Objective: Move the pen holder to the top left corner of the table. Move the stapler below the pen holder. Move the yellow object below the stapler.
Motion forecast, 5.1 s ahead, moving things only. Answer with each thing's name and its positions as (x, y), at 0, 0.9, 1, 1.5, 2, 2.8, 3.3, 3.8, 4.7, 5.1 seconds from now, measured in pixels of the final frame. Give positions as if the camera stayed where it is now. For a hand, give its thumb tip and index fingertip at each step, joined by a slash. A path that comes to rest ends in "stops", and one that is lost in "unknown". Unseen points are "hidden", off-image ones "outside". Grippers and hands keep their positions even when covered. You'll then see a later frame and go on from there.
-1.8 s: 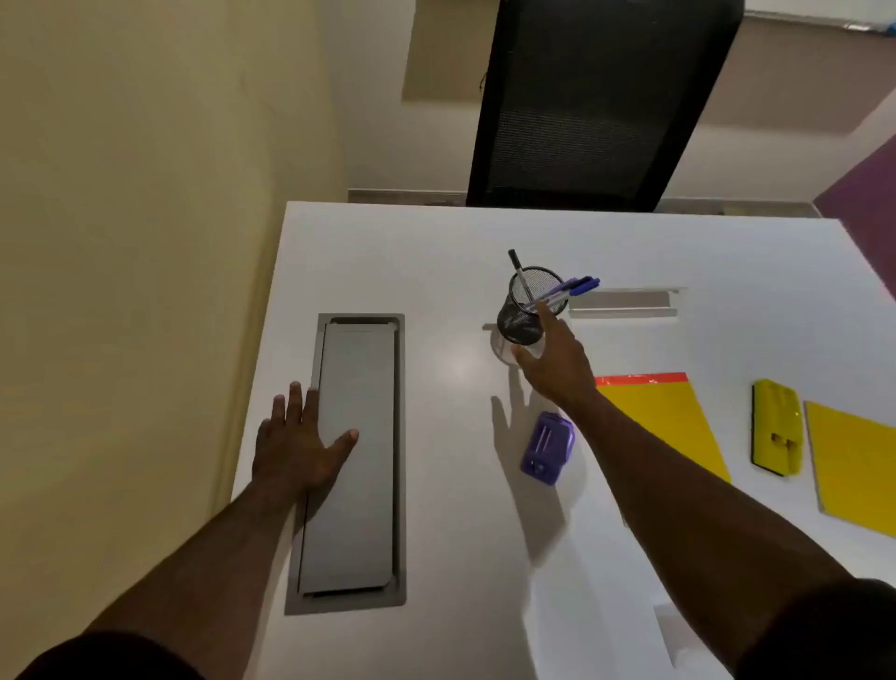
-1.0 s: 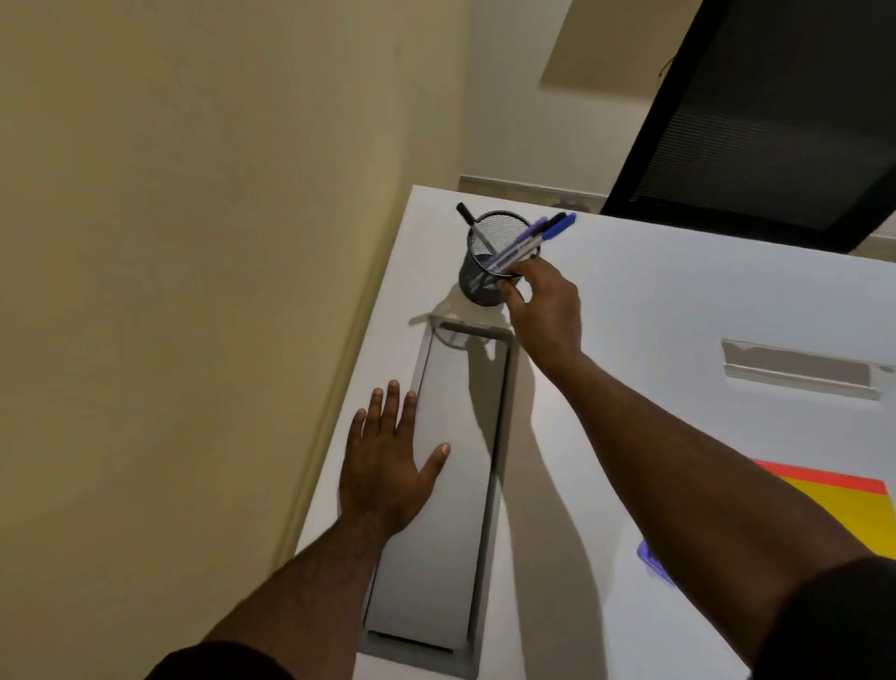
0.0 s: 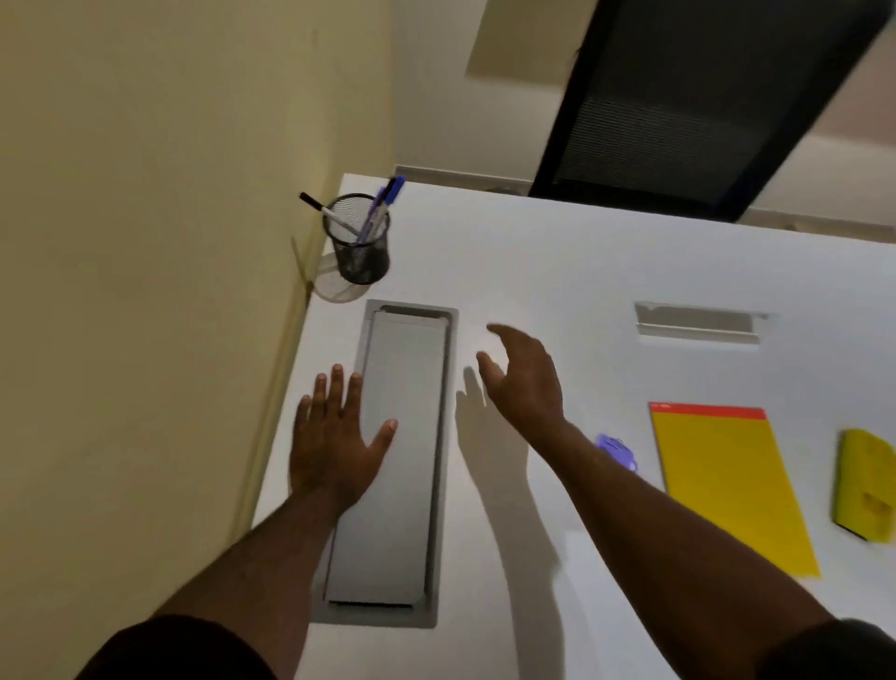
purple stapler: (616, 456) (539, 442) (475, 399) (343, 329) (333, 326) stops
yellow whiteboard eraser: (865, 485) (865, 485) (865, 485) (865, 485) (865, 485) (865, 485) (877, 482) (741, 368) (333, 383) (339, 382)
left hand: (388, 420)/(349, 373) (350, 475)/(304, 421) (348, 475)/(302, 422) (349, 477)/(305, 423) (347, 476)/(304, 423) (477, 497)/(446, 429) (497, 513)/(476, 445) (342, 505)/(285, 454) (342, 524)/(279, 455) (342, 526)/(281, 455)
right hand: (482, 356)/(490, 327) (542, 421)/(541, 440) (488, 386)/(488, 400) (342, 313)/(360, 324) (365, 330)/(387, 338) (726, 506)/(749, 497) (846, 523)/(884, 527) (717, 411)/(771, 403) (361, 418)/(370, 359) (503, 440)/(529, 402)

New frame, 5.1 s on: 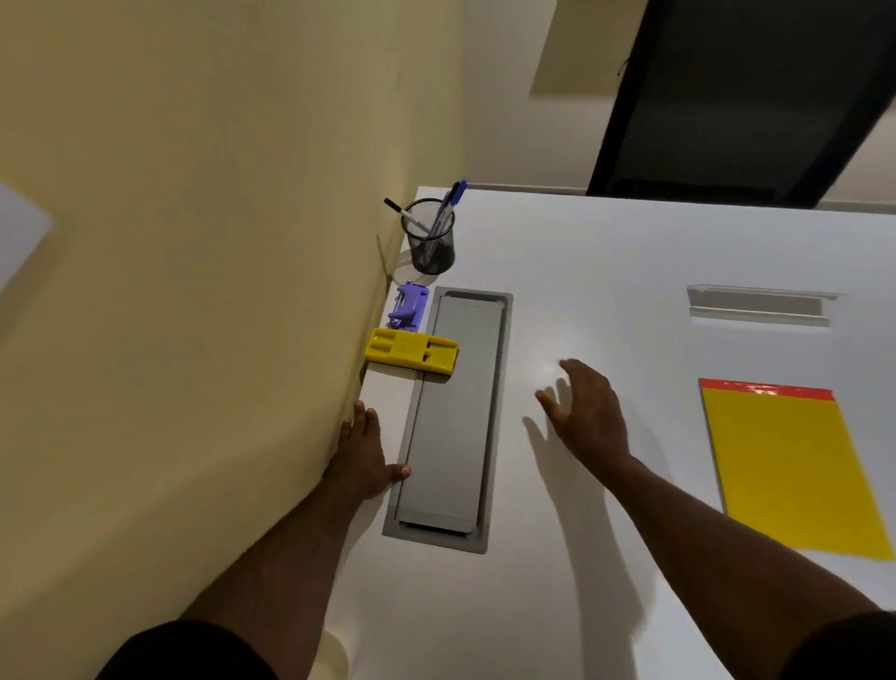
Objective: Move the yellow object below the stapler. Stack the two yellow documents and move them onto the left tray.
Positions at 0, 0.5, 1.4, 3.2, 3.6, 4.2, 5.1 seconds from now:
yellow notepad with red strip: (788, 464) (773, 461) (705, 445) (648, 451) (579, 433) (534, 493) (516, 407)
yellow notepad with red strip: outside outside outside outside (813, 368) (557, 477) (519, 404)
left hand: (412, 462)/(366, 404) (411, 466)/(381, 422) (659, 433)/(640, 422) (591, 464)/(600, 438) (526, 438)/(536, 413) (502, 449)/(501, 437) (467, 427)/(449, 400)
right hand: (549, 399)/(574, 369) (779, 490)/(866, 507) (788, 494)/(776, 478) outside outside (612, 460)/(606, 441) (582, 422)/(590, 400)

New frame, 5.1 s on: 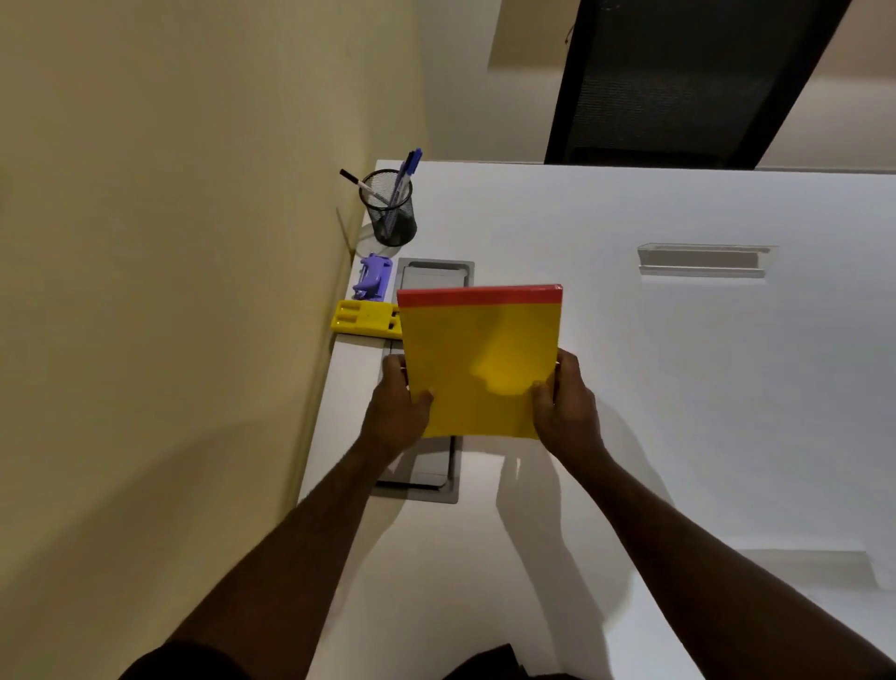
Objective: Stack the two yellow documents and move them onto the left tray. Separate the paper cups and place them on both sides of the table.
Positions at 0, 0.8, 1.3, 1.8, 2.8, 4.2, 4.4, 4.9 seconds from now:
yellow notepad with red strip: (480, 360) (382, 427) stops
white paper cup: hidden (313, 611) (305, 603) (439, 508) outside hidden outside outside
white paper cup: hidden (311, 619) (305, 610) (432, 520) outside outside outside outside
left hand: (432, 386)/(414, 362) (342, 443)/(325, 420) (298, 474)/(296, 451) (377, 555)/(359, 496) outside unknown
right hand: (539, 372)/(547, 353) (430, 440)/(439, 424) (357, 649)/(307, 617) (469, 549)/(463, 559) outside unknown

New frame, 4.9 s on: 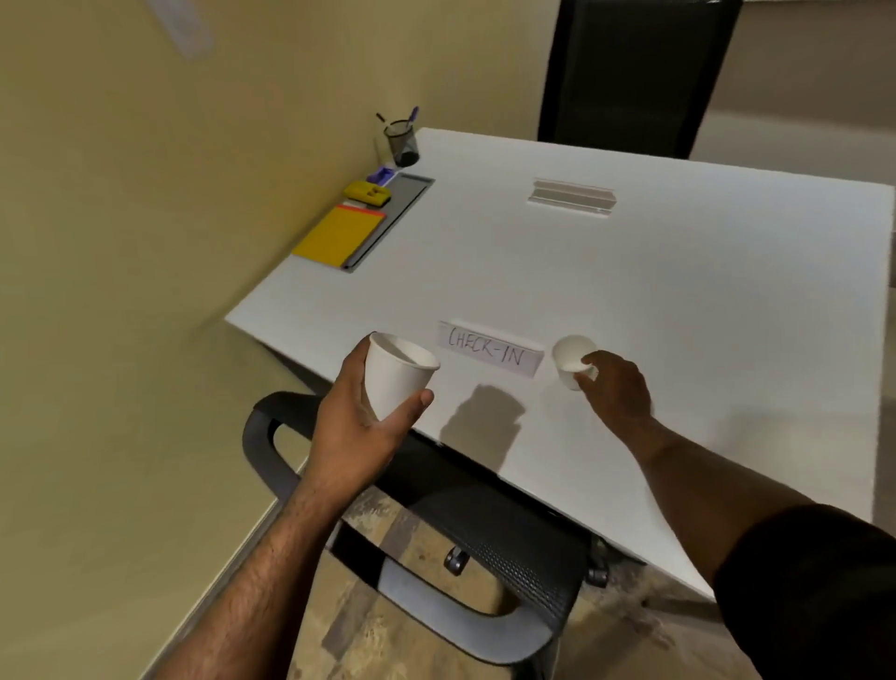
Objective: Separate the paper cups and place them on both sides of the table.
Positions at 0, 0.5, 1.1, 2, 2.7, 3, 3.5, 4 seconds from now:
white paper cup: (398, 376) (481, 551) outside outside (754, 203) (672, 190) (642, 195) (642, 195)
left hand: (426, 391)/(377, 333) (545, 578)/(438, 499) outside outside (736, 302)/(684, 300) (721, 296)/(669, 297) (725, 303)/(671, 296) (720, 298)/(676, 319)
right hand: (579, 381)/(588, 362) (646, 447)/(651, 417) outside outside (777, 201)/(767, 201) (690, 190)/(681, 186) (677, 196)/(665, 175) (746, 278)/(706, 268)

